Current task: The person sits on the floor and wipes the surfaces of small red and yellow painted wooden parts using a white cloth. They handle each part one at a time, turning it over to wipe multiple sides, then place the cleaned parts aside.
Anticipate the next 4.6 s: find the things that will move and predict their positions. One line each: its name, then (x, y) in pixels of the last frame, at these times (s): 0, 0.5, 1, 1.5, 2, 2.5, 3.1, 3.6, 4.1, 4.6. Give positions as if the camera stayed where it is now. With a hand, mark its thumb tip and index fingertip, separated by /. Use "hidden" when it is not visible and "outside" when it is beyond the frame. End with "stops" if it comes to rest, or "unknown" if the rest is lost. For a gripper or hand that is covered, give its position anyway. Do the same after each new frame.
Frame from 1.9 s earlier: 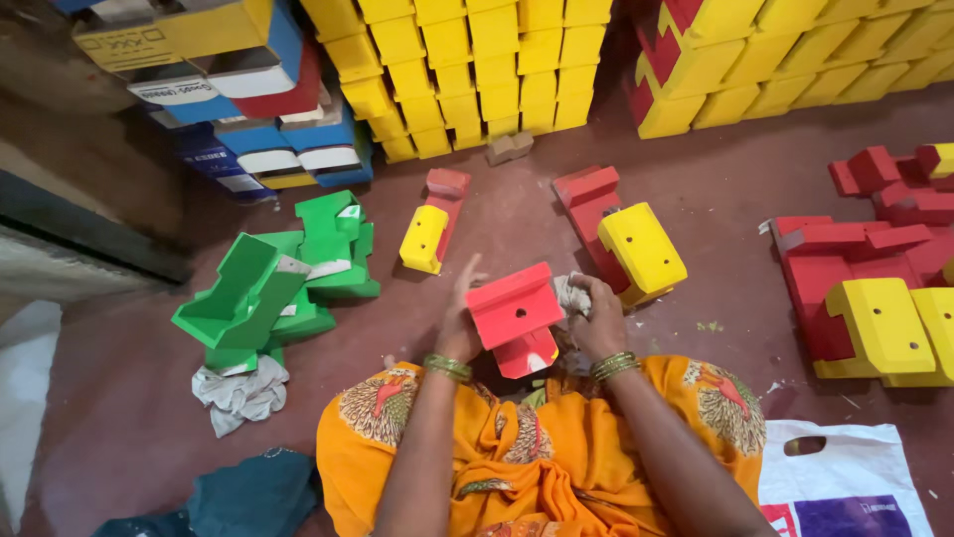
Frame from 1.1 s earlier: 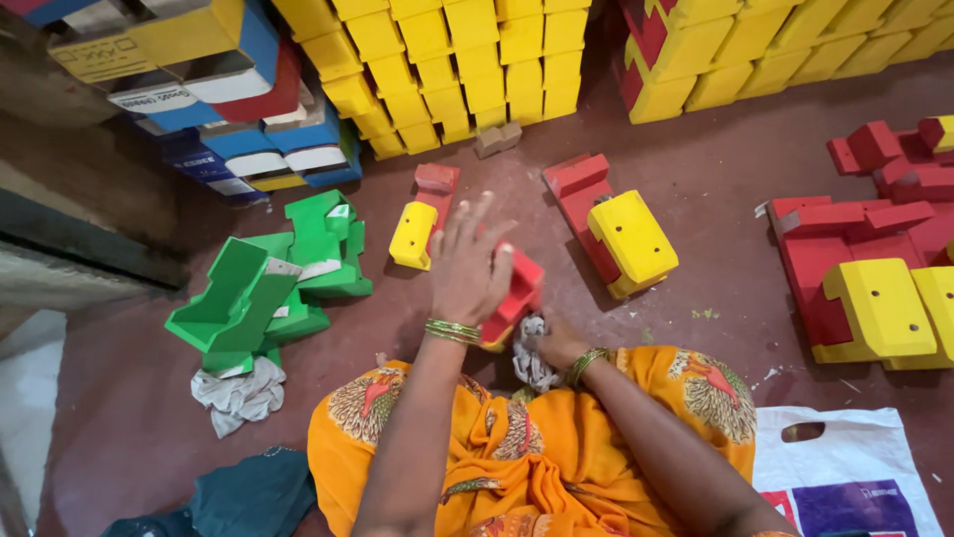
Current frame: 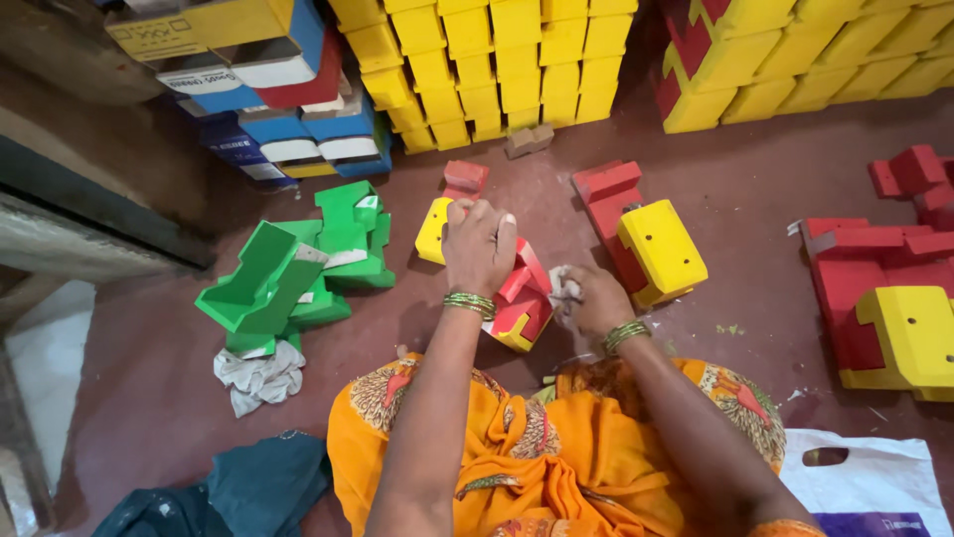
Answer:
red and yellow wooden toy body: (519, 295) (514, 292) (516, 291) (517, 293) (517, 298) (521, 300) (526, 286) (510, 287) stops
white wiping cloth: (563, 292) (564, 295) (553, 274) (546, 268) (538, 266) (547, 265) (552, 287) (543, 277) (555, 280) (556, 291)
left hand: (513, 221)/(510, 225) (498, 213)/(497, 216) (494, 212)/(496, 219) (497, 215)/(498, 218) (508, 213)/(506, 220) (518, 211)/(514, 216) (525, 202)/(523, 208) (492, 201)/(492, 205) (473, 195)/(475, 204) (468, 191)/(466, 205)
right hand: (562, 305)/(562, 283) (562, 294)/(562, 281) (562, 295)/(546, 278) (556, 294)/(549, 284) (543, 293)/(538, 288) (548, 301)/(541, 286) (570, 304)/(561, 277) (557, 307)/(545, 285) (564, 301)/(562, 279) (562, 309)/(565, 291)

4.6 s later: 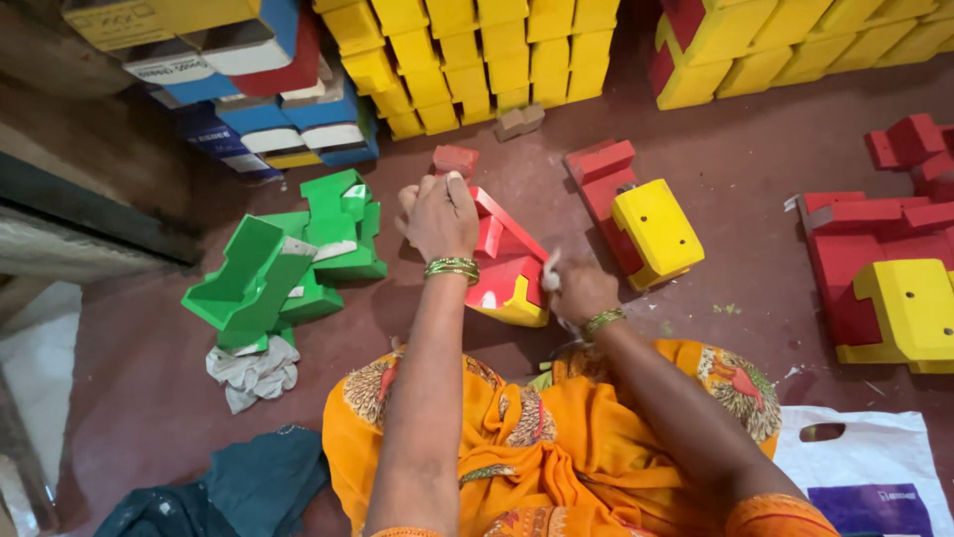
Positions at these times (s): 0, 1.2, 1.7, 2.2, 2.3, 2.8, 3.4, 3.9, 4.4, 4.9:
red and yellow wooden toy body: (501, 265) (508, 265) (509, 269) (485, 272) (482, 276) (486, 264) (494, 269) (494, 273) (471, 269) (444, 280)
white wiping cloth: (552, 274) (556, 292) (556, 318) (546, 241) (539, 236) (513, 302) (523, 276) (561, 252) (496, 269) (535, 272)
left hand: (458, 176)/(457, 190) (476, 175)/(478, 188) (492, 177)/(492, 186) (499, 223)/(507, 171) (498, 202)/(496, 175) (505, 196)/(503, 170) (526, 216)/(486, 174) (477, 278)/(492, 241) (466, 233)/(458, 243) (352, 269)/(365, 272)
right hand: (558, 293)/(561, 274) (555, 301)/(557, 282) (580, 332)/(559, 313) (547, 268)/(556, 245) (532, 267)/(542, 245) (530, 310)/(516, 298) (526, 270)/(524, 249) (557, 275)/(560, 247) (510, 302)/(507, 264) (545, 310)/(538, 273)

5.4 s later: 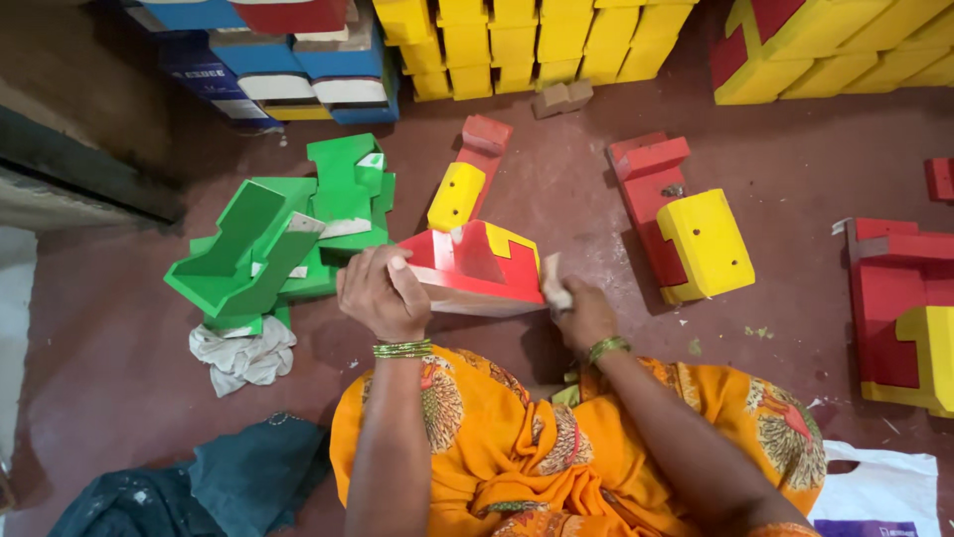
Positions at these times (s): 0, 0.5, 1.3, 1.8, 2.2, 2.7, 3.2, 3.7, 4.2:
red and yellow wooden toy body: (470, 272) (474, 271) (464, 271) (513, 267) stops
white wiping cloth: (555, 283) (561, 297) (557, 307) (602, 269) (615, 255) (593, 290) (594, 265) (595, 269) (579, 263)
left hand: (396, 252)/(408, 253) (406, 252)/(414, 251) (373, 248)/(379, 257) (403, 233)/(420, 243) (530, 286)/(516, 242) (512, 301)/(516, 237) (509, 301)/(507, 236) (510, 298)/(509, 235) (513, 293)/(512, 233)
right hand: (564, 308)/(559, 281) (580, 308)/(566, 283) (542, 310)/(549, 293) (594, 287)/(602, 257) (601, 272)/(615, 254) (589, 284)/(584, 262) (590, 268)/(598, 250) (591, 274)/(587, 259) (587, 277)/(582, 260)

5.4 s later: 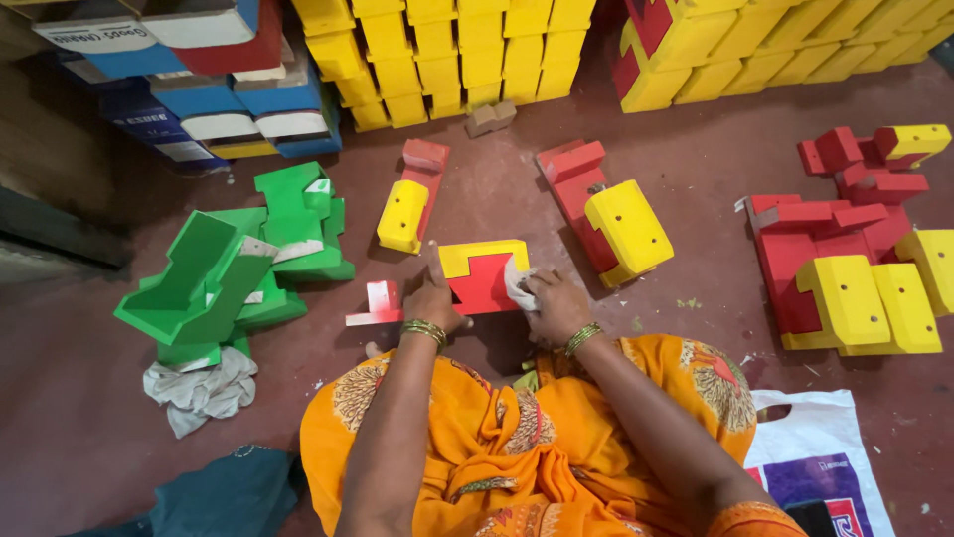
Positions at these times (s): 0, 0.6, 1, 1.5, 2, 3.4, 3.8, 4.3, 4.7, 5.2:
red and yellow wooden toy body: (465, 285) (464, 298) (462, 301) (462, 313) (465, 293) (463, 291) (458, 298) stops
white wiping cloth: (520, 285) (512, 265) (504, 269) (544, 316) (551, 278) (528, 262) (503, 289) (506, 296) (540, 259) (550, 294)
left hand: (471, 326)/(425, 248) (467, 297)/(438, 261) (454, 280)/(437, 268) (460, 274)/(459, 270) (461, 263)/(446, 250) (443, 243)/(447, 247) (444, 257)/(451, 262) (440, 264)/(451, 267) (446, 263)/(449, 272) (486, 299)/(446, 261)
right hand: (530, 307)/(524, 288) (518, 288)/(516, 257) (524, 299)/(505, 264) (532, 287)/(524, 291) (538, 273)/(541, 253) (537, 296)/(528, 256) (504, 319)/(476, 296) (505, 333)/(477, 306) (539, 268)/(541, 247) (541, 261)/(539, 274)

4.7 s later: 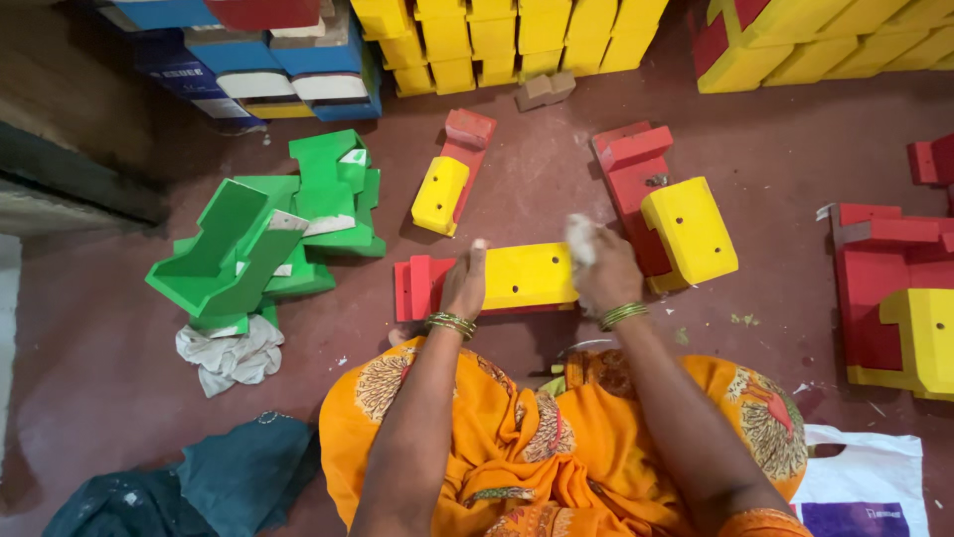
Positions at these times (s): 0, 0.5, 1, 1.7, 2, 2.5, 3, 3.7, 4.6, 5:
white wiping cloth: (581, 248) (587, 284) (585, 265) (584, 287) (583, 275) (584, 276) (586, 276) (560, 250) (568, 267) (533, 266)
left hand: (481, 242)/(483, 250) (519, 283)/(481, 239) (518, 283)/(479, 239) (519, 279)/(480, 234) (519, 280)/(481, 233) (522, 277)/(482, 230) (521, 278)/(482, 232) (520, 269)/(482, 261) (537, 274)/(555, 256) (532, 276)/(498, 248)
right hand: (579, 257)/(583, 235) (581, 249)/(578, 261) (584, 242)/(577, 223) (577, 253)/(576, 256) (578, 241)/(574, 229) (579, 245)/(570, 223) (578, 244)/(574, 226) (569, 285)/(564, 242) (579, 261)/(573, 233) (572, 279)/(592, 228)

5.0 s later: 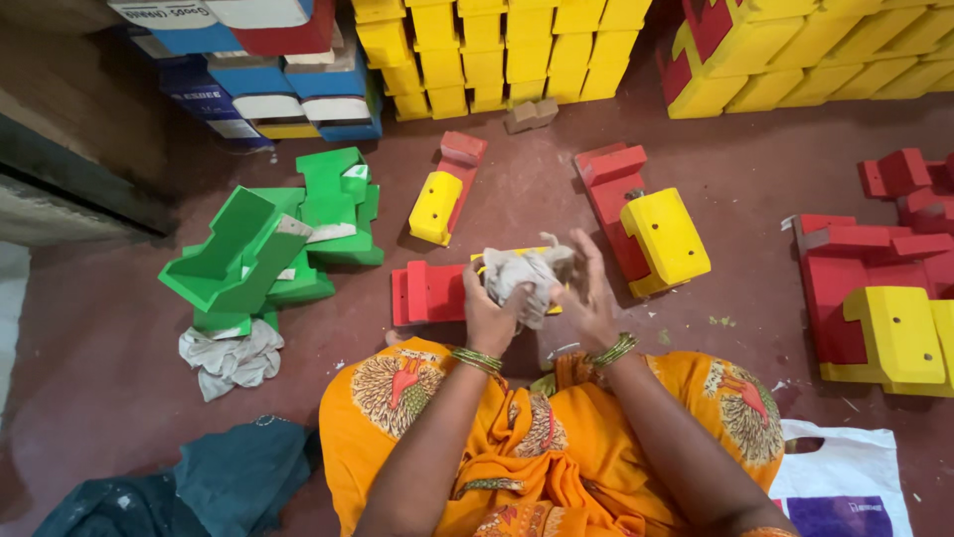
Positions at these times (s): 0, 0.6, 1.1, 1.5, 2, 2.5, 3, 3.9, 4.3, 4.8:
white wiping cloth: (523, 277) (527, 267) (532, 301) (548, 274) (572, 262) (550, 282) (546, 281) (508, 285) (517, 279) (530, 275)
left hand: (523, 288)/(490, 261) (499, 273)/(501, 277) (517, 289)/(520, 283) (502, 274)/(507, 291) (493, 272)/(487, 273) (553, 323)/(535, 260) (531, 315)/(531, 259) (516, 287)/(498, 269) (524, 301)/(501, 273) (491, 275)/(475, 268)
right hand: (560, 288)/(578, 241) (556, 283)/(559, 264) (547, 293)/(535, 267) (556, 279)/(568, 263) (584, 261)/(596, 252) (553, 285)/(583, 249) (548, 297)/(556, 265) (514, 337)/(509, 276) (530, 313)/(513, 263) (532, 297)/(527, 251)

